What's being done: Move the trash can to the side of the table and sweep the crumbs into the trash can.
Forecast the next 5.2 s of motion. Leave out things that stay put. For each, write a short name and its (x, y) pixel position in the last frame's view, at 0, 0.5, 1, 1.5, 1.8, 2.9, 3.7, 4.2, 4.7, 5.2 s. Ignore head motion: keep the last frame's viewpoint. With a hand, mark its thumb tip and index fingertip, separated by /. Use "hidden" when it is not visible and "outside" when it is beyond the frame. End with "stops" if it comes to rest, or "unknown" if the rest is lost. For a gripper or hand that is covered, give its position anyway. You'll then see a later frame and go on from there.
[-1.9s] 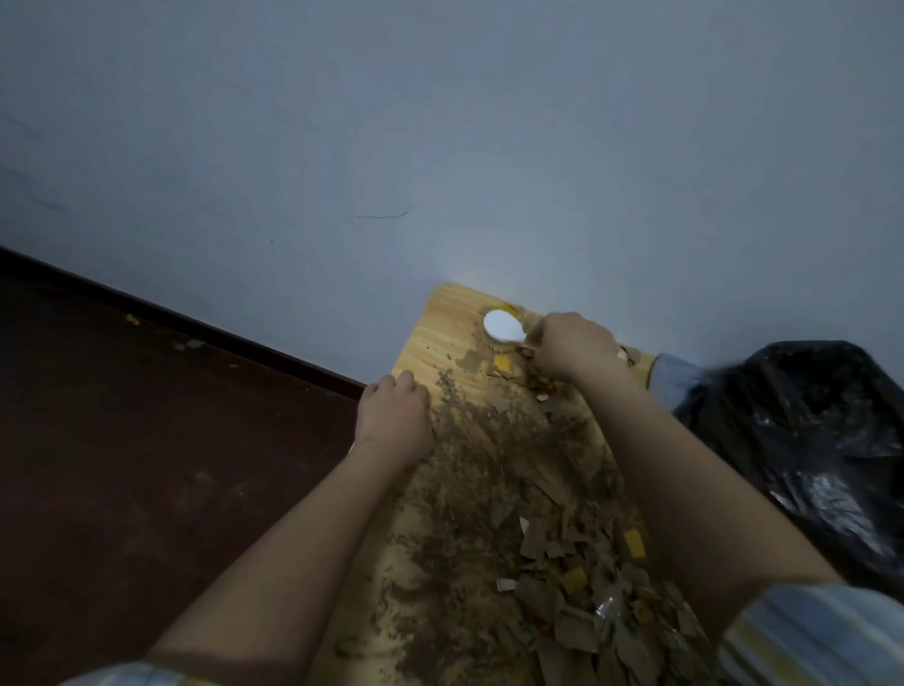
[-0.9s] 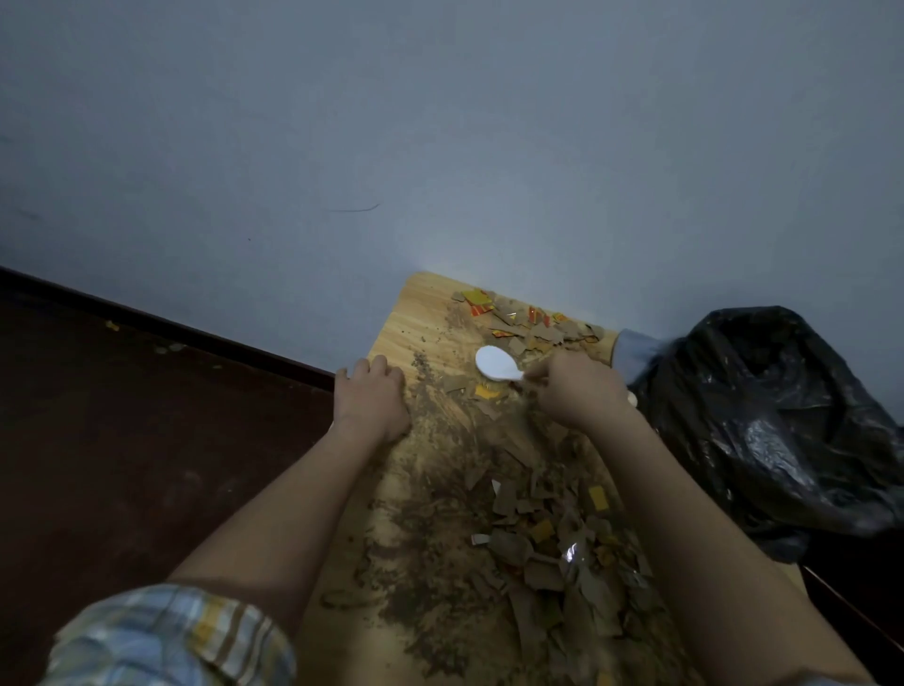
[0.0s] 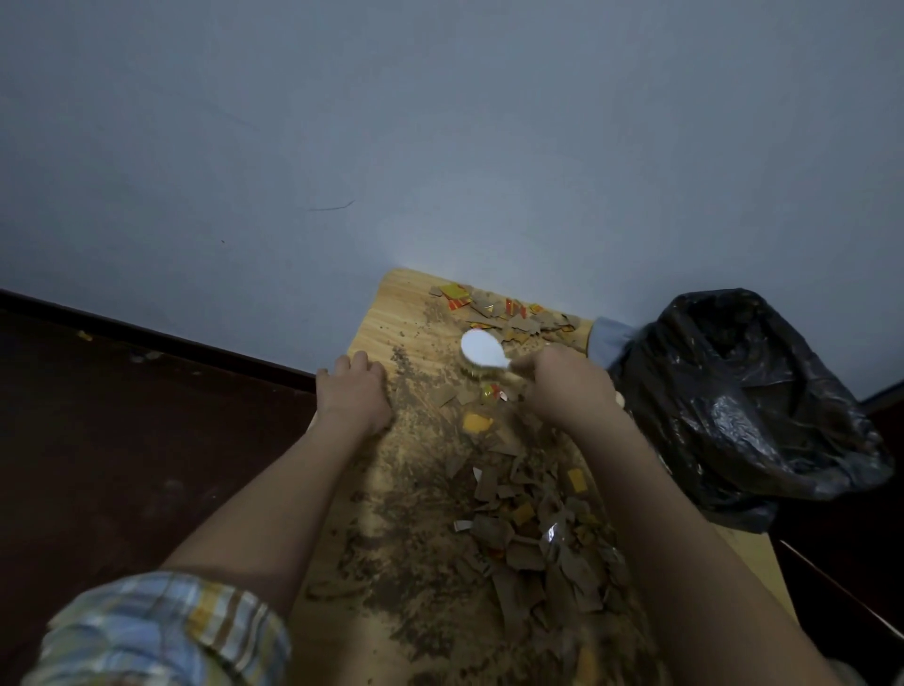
white brush with wooden handle: (493, 355) (498, 394) (521, 383) (538, 422) (501, 422) (459, 276) (507, 288) (507, 308) (530, 321) (511, 327)
left hand: (380, 392)/(373, 368) (380, 394)/(371, 369) (387, 388)/(370, 357) (409, 414)/(402, 373) (422, 434)/(417, 393) (426, 346)/(423, 332) (428, 348)/(419, 332) (433, 352)/(419, 326) (428, 357)/(419, 324) (488, 340)/(491, 361)
right hand: (525, 379)/(506, 363) (524, 411)/(513, 400) (555, 413)/(532, 394) (569, 435)/(557, 423) (539, 448)/(514, 430) (490, 285)/(480, 286) (534, 300)/(522, 297) (540, 324)/(520, 321) (564, 343)/(544, 333) (538, 364)/(520, 340)

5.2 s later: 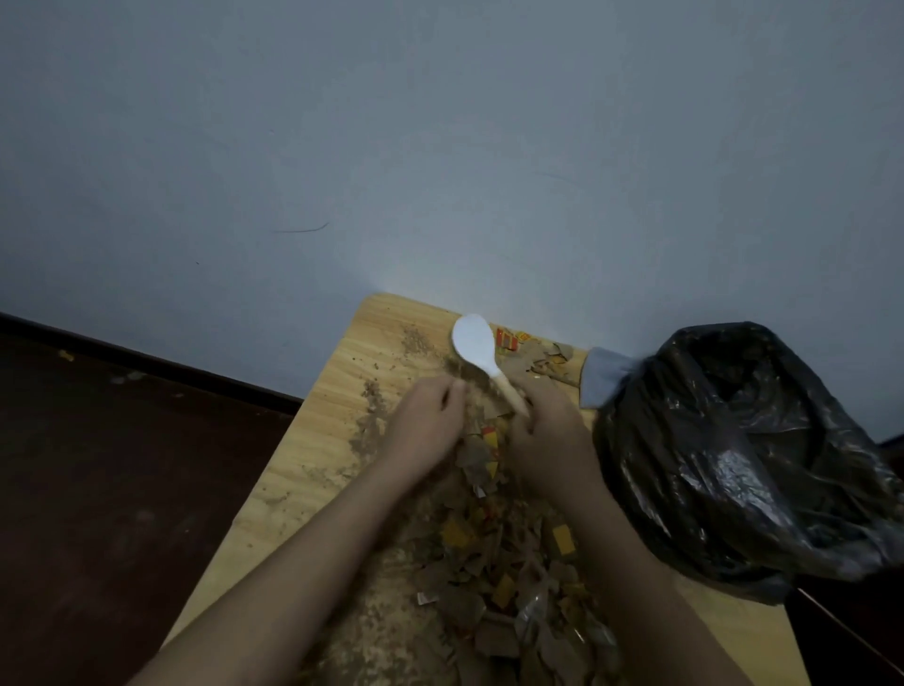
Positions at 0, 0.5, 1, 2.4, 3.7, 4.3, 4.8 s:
white brush with wooden handle: (489, 365) (428, 302) (497, 324) (544, 354) (531, 373) (571, 376) (564, 364)
left hand: (462, 379)/(467, 402) (436, 319)/(450, 342) (460, 334)/(456, 336) (515, 345)/(506, 344) (508, 360)/(497, 359) (542, 368)/(536, 368) (529, 359)/(527, 358)
right hand: (517, 408)/(499, 379) (530, 379)/(531, 352) (565, 415)/(559, 412) (572, 424)/(560, 409) (580, 433)/(575, 408) (590, 429)/(582, 410) (601, 445)/(600, 420)

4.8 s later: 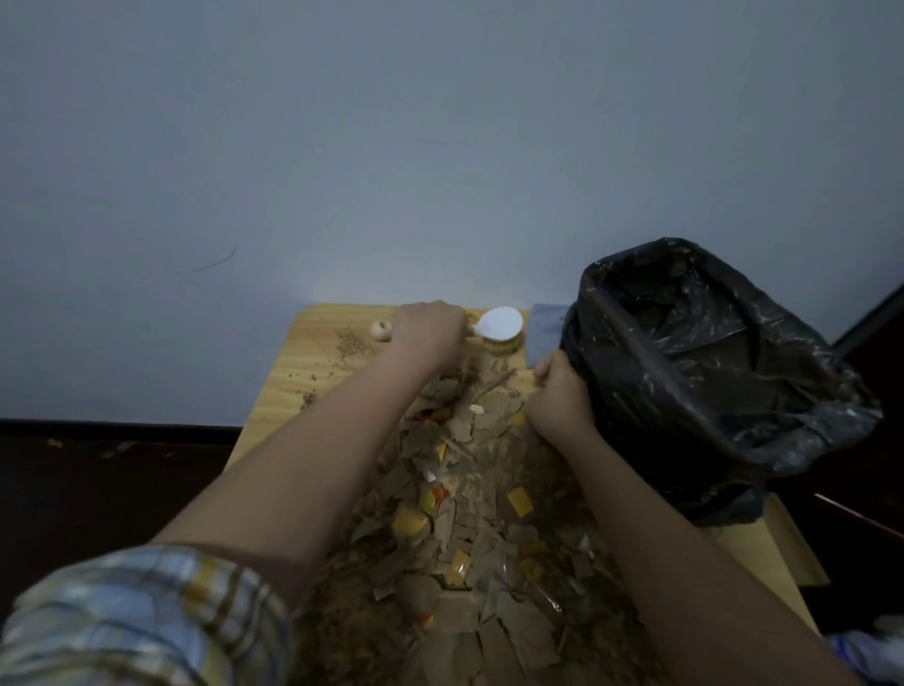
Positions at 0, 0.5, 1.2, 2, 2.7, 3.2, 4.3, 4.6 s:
white brush with wooden handle: (487, 327) (467, 333) (429, 303) (464, 310) (466, 319) (451, 357) (420, 379) (436, 351)
left hand: (449, 331)/(452, 331) (424, 351)/(430, 349) (418, 364)/(422, 326) (339, 388)/(336, 372) (351, 398)/(342, 371) stops
right hand: (544, 398)/(537, 374) (511, 388)/(494, 380) (458, 336)/(444, 346) (493, 317)/(486, 313) (493, 324)/(488, 322) (483, 360)/(475, 355) (452, 384)/(440, 377) (473, 367)/(455, 358)

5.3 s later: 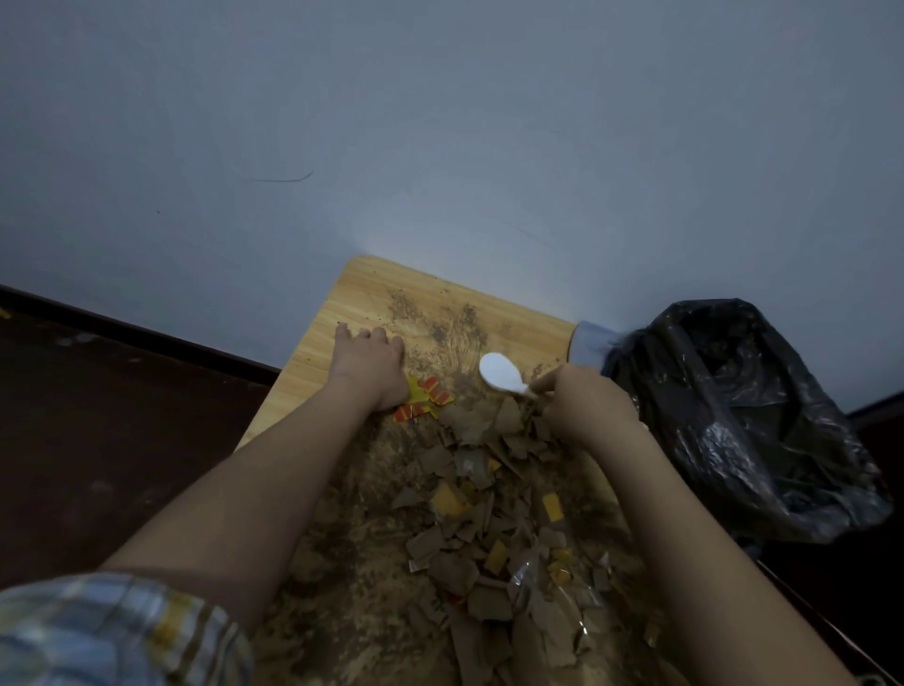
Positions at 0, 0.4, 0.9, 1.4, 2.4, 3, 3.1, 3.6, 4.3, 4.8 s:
white brush with wooden handle: (511, 379) (494, 396) (461, 394) (451, 428) (577, 419) (569, 432) (552, 448) (524, 428) (468, 490) (515, 478)
pile of cardboard scraps and crumbs: (494, 512) (494, 512) (494, 512) (494, 512) (494, 512) (494, 512) (494, 512) (494, 512) (500, 563) (503, 573)
left hand: (400, 367)/(394, 338) (399, 367)/(394, 337) (376, 368)/(393, 337) (362, 382)/(378, 345) (410, 416)/(427, 388) (407, 426)/(424, 394) (404, 428)/(421, 393) (390, 435)/(404, 404) (364, 448)/(383, 400) (401, 438)/(398, 414)
right hand: (560, 400)/(526, 385) (532, 412)/(515, 405) (505, 414)/(480, 403) (499, 430)/(470, 420) (605, 454)/(588, 436) (602, 466)/(588, 450) (588, 476)/(567, 451) (569, 465)/(536, 432) (526, 508)/(486, 482) (567, 504)/(530, 468)

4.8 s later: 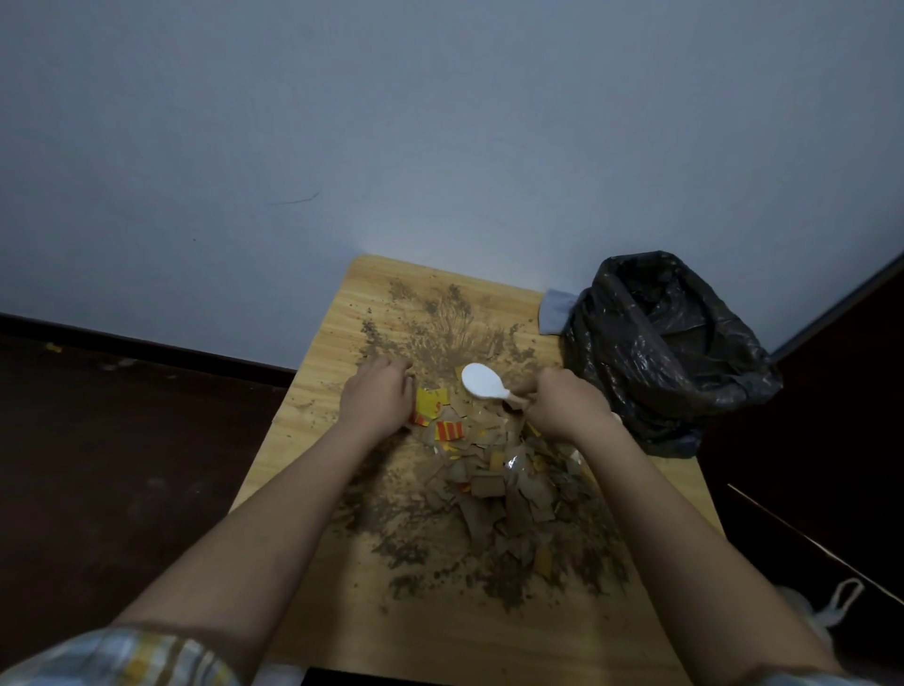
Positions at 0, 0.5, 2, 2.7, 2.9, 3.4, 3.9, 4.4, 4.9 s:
white brush with wooden handle: (494, 388) (548, 390) (575, 432) stops
trash can with black liner: (665, 348) (665, 348) (675, 345) (461, 279) (375, 274) (258, 285) (252, 251) (214, 284) (132, 386)
left hand: (408, 371)/(404, 359) (453, 360)/(425, 390) (565, 364)/(572, 352) (480, 318)/(502, 301) (396, 324)/(417, 302) (136, 327)/(181, 325) (153, 282)/(144, 274) (72, 318)/(62, 305) (28, 427)/(18, 395)
right hand: (534, 402)/(506, 384) (570, 417)/(561, 393) (711, 378)/(711, 390) (577, 294)/(623, 255) (422, 332)/(453, 270) (362, 263)/(376, 238) (312, 287)/(316, 298) (266, 334)/(298, 301) (298, 394)/(294, 379)

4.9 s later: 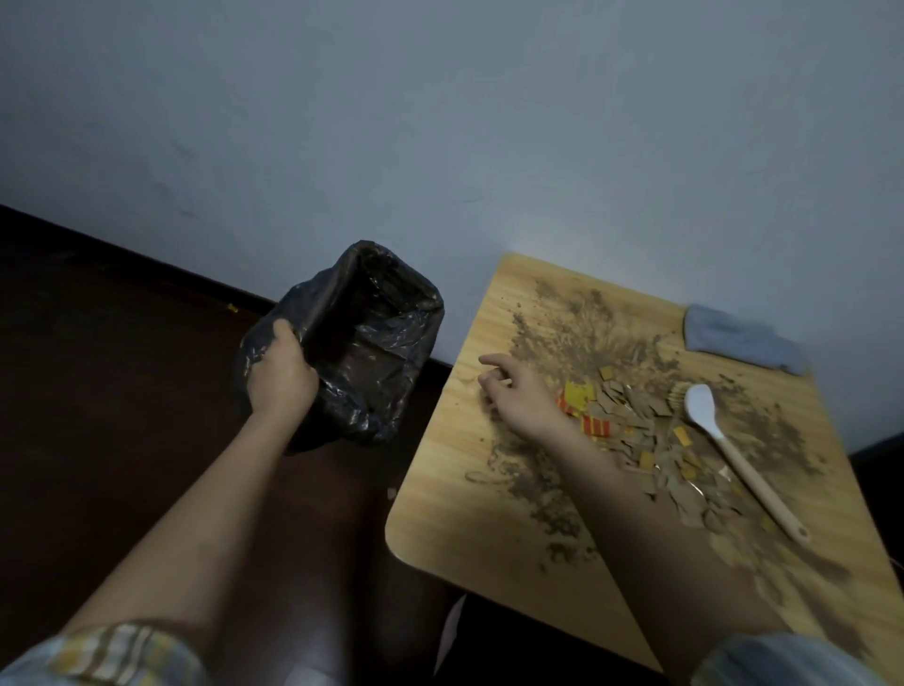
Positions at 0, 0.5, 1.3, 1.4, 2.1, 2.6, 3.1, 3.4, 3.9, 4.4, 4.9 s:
white brush with wooden handle: (733, 453) (733, 453) (719, 435) (718, 421) (643, 398) (592, 376) (647, 389) (579, 369) (531, 339) (659, 383) (575, 363)
trash can with black liner: (347, 347) (401, 376) (419, 385) (419, 387) (419, 397) (415, 388) (415, 388) (415, 388) stops
pile of cardboard scraps and crumbs: (647, 441) (647, 441) (647, 441) (647, 441) (622, 457) (599, 455) (612, 453) (587, 443) (585, 444) (607, 456) (592, 444)
left hand: (292, 365)/(289, 341) (355, 395)/(351, 374) (384, 408)/(378, 389) (385, 410)/(379, 391) (383, 418)/(377, 402) (379, 410)/(375, 392) (381, 408)/(378, 389) (380, 405)/(375, 387) stops
right hand: (484, 371)/(476, 359) (661, 402)/(650, 392) (736, 455)/(731, 449) (733, 447)/(731, 433) (662, 413)/(646, 393) (617, 391)/(599, 379) (683, 401)/(667, 398) (600, 379)/(586, 365) (560, 353)/(542, 335) (681, 404)/(676, 379) (600, 377)/(585, 355)

